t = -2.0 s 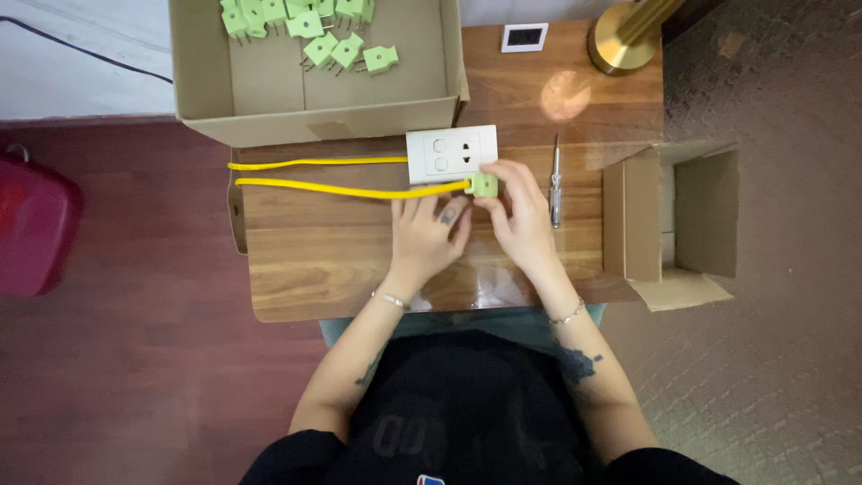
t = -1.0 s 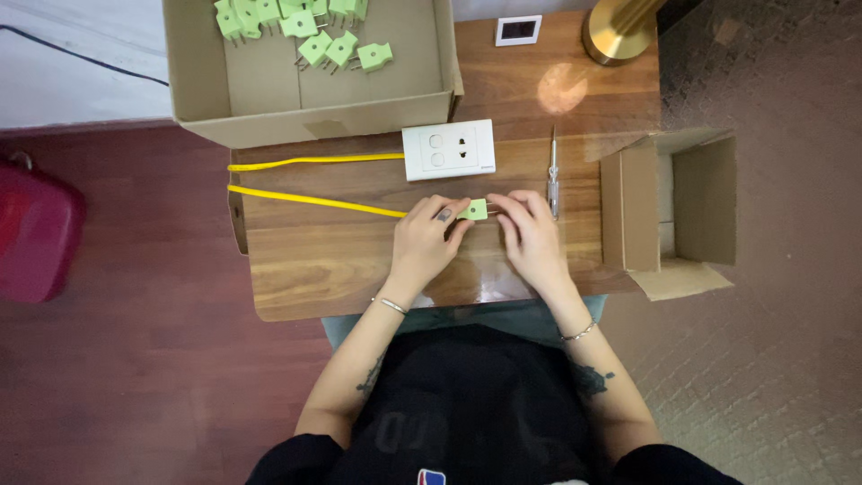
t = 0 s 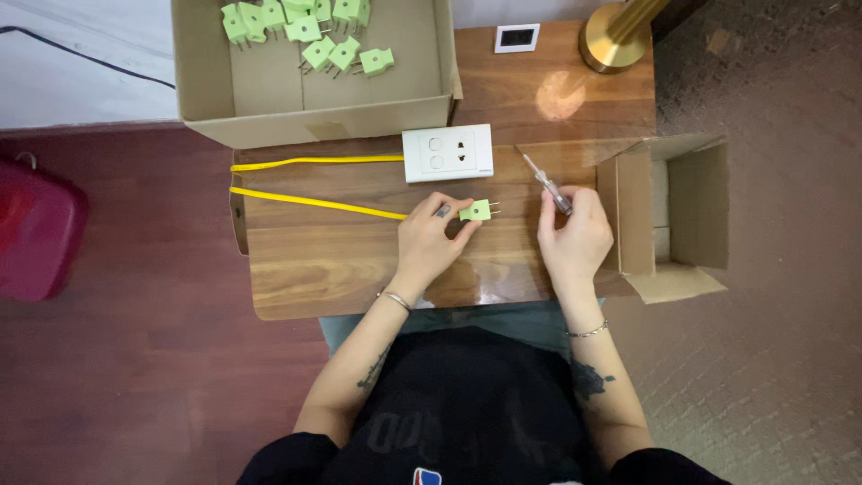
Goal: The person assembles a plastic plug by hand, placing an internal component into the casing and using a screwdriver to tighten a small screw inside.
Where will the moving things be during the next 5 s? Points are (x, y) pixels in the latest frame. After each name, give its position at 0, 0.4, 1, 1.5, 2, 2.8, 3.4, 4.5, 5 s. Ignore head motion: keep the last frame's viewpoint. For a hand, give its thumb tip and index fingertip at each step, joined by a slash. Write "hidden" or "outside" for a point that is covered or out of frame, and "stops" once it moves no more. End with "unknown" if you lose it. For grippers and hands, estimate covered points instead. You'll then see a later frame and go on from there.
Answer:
clear-handled screwdriver: (544, 179) (552, 197) (504, 193) (493, 191) (484, 198) (494, 202) (492, 206) stops
right hand: (546, 197)/(561, 199) (537, 192)/(553, 192) (491, 192)/(509, 193) (477, 193)/(499, 188) (478, 200)/(471, 200) (480, 208)/(484, 197) (466, 227)/(478, 202) (494, 207)/(468, 209) (469, 224)/(479, 204)

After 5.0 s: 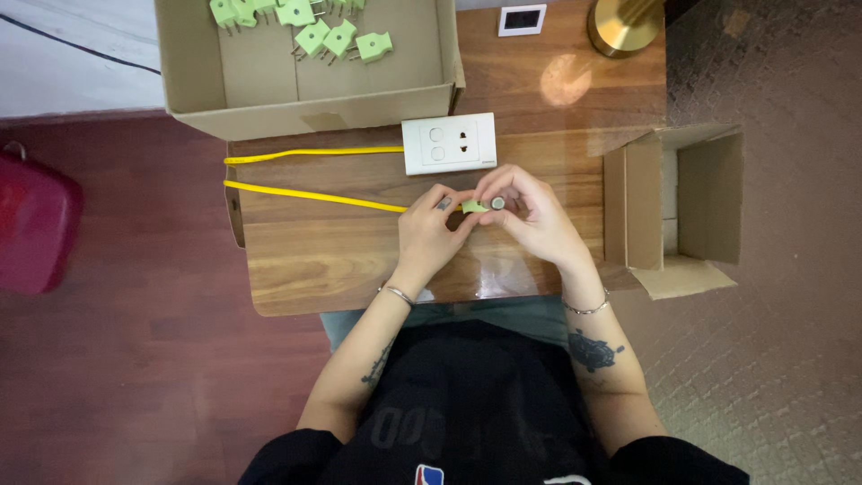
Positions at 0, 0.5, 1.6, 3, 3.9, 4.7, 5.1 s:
right hand: (473, 218)/(483, 198) (477, 226)/(482, 188) (476, 215)/(492, 191) (488, 196)/(476, 163) (471, 212)/(479, 169) (489, 191)/(477, 171) (479, 205)/(489, 186)

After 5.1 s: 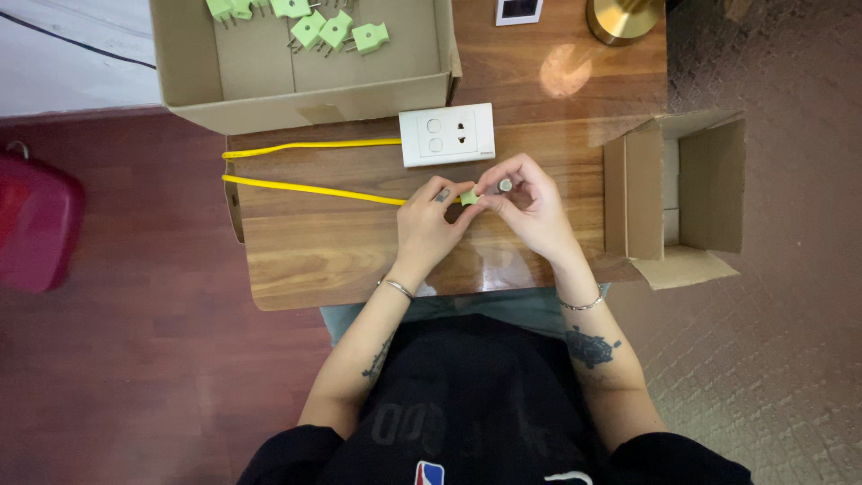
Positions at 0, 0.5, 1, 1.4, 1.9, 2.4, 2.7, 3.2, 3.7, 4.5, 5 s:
green plug casing base: (469, 198) (472, 196) (478, 197) (478, 197) (478, 197) (478, 197) (479, 198) (476, 214) stops
green plug cover: (469, 197) (472, 194) (478, 194) (478, 194) (478, 194) (478, 195) (478, 195) (476, 211) (475, 208) (477, 208) (488, 194)
clear-handled screwdriver: (497, 187) (493, 190) (511, 189) (566, 150) (552, 146) stops
metal plug prong: hidden hidden hidden (498, 195) (498, 195) (497, 195) (497, 196) hidden hidden (497, 213) (495, 212)
left hand: (479, 206)/(473, 188) (479, 206)/(473, 189) (479, 207)/(472, 189) (478, 206)/(472, 189) (480, 207)/(472, 190) (476, 211)/(472, 188) (475, 211)/(471, 187) (472, 227)/(469, 204) (468, 226)/(469, 196) (454, 216)/(454, 212) (454, 216)/(454, 212)
right hand: (476, 197)/(486, 178) (477, 199)/(483, 179) (496, 191)/(507, 175) (563, 158)/(578, 163) (557, 175)/(556, 171) (510, 191)/(504, 179) (511, 187)/(505, 173) (493, 210)/(493, 191) (481, 219)/(482, 197) (481, 221)/(480, 197) (490, 208)/(493, 182)

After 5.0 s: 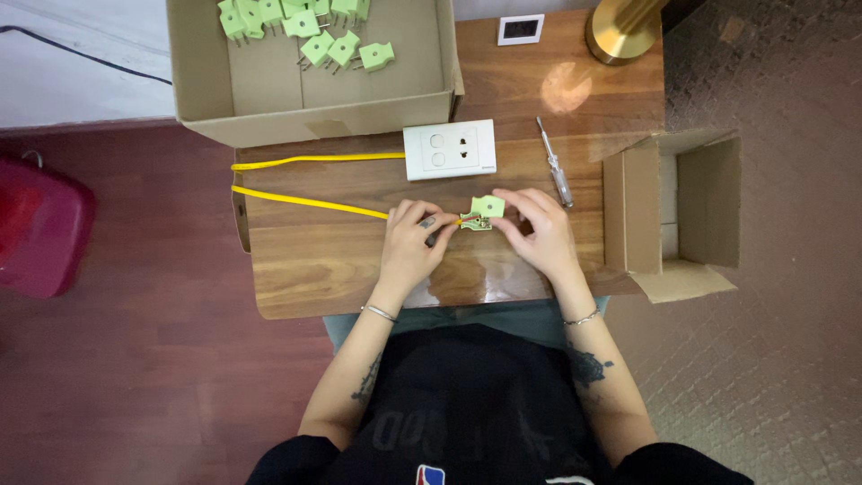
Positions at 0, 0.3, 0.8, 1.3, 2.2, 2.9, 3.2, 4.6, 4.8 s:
green plug cover: (489, 206) (501, 190) (493, 196) (491, 200) (496, 190) stops
right hand: (491, 220)/(494, 195) (506, 203)/(507, 177) (504, 202)/(497, 188) (504, 203)/(494, 197) (509, 200)/(503, 192) (501, 216)/(501, 215) (501, 216)/(500, 216) (500, 228)/(499, 223) (499, 228)/(499, 223)

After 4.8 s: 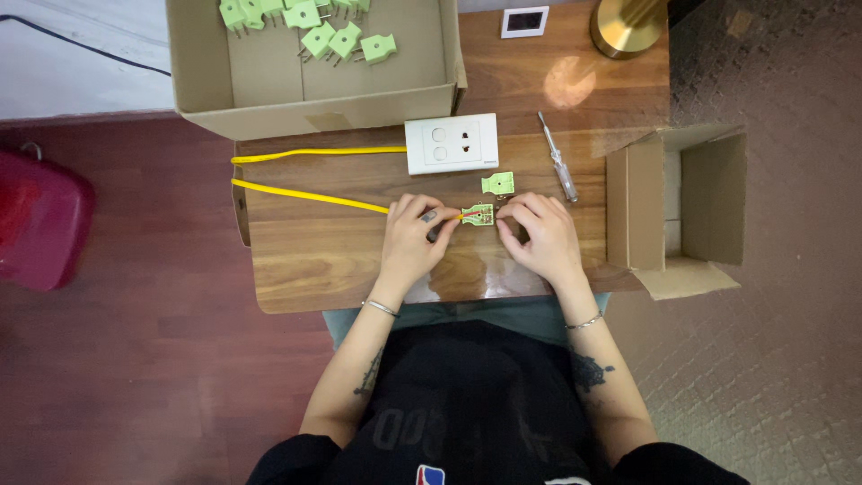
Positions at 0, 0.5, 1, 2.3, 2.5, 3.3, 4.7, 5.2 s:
metal plug prong: (493, 218) (496, 214) (511, 205) hidden hidden hidden (508, 204) (508, 205)
left hand: (456, 222)/(457, 218) (457, 221)/(457, 218) (456, 222)/(457, 218) (428, 210)/(439, 206) (439, 200)/(450, 198) (434, 191)/(438, 186) (474, 231)/(473, 210) (475, 231)/(473, 209)
right hand: (501, 222)/(500, 218) (507, 219)/(507, 216) (517, 210)/(520, 209) (489, 225)/(491, 207) (489, 225)/(491, 207) (489, 224)/(490, 206) (517, 210)/(518, 203) (519, 210)/(518, 206)

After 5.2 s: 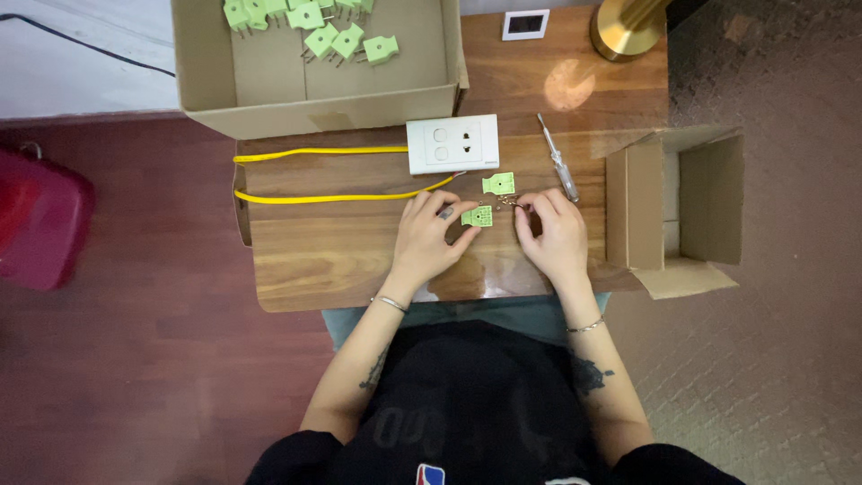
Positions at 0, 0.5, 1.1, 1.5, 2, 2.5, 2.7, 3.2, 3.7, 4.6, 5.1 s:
metal plug prong: (506, 198) (506, 198) (506, 198) (506, 198) (506, 198) (508, 197) (508, 199) (507, 199) (494, 213) stops
metal plug prong: (509, 205) (512, 204) (493, 219) stops
right hand: (519, 210)/(519, 206) (521, 211)/(521, 210) (502, 222)/(503, 221) (500, 222)/(500, 221) (500, 221)/(499, 216) (523, 201)/(519, 195) (519, 201)/(516, 196) (517, 201)/(515, 201) (503, 214)/(504, 214) stops

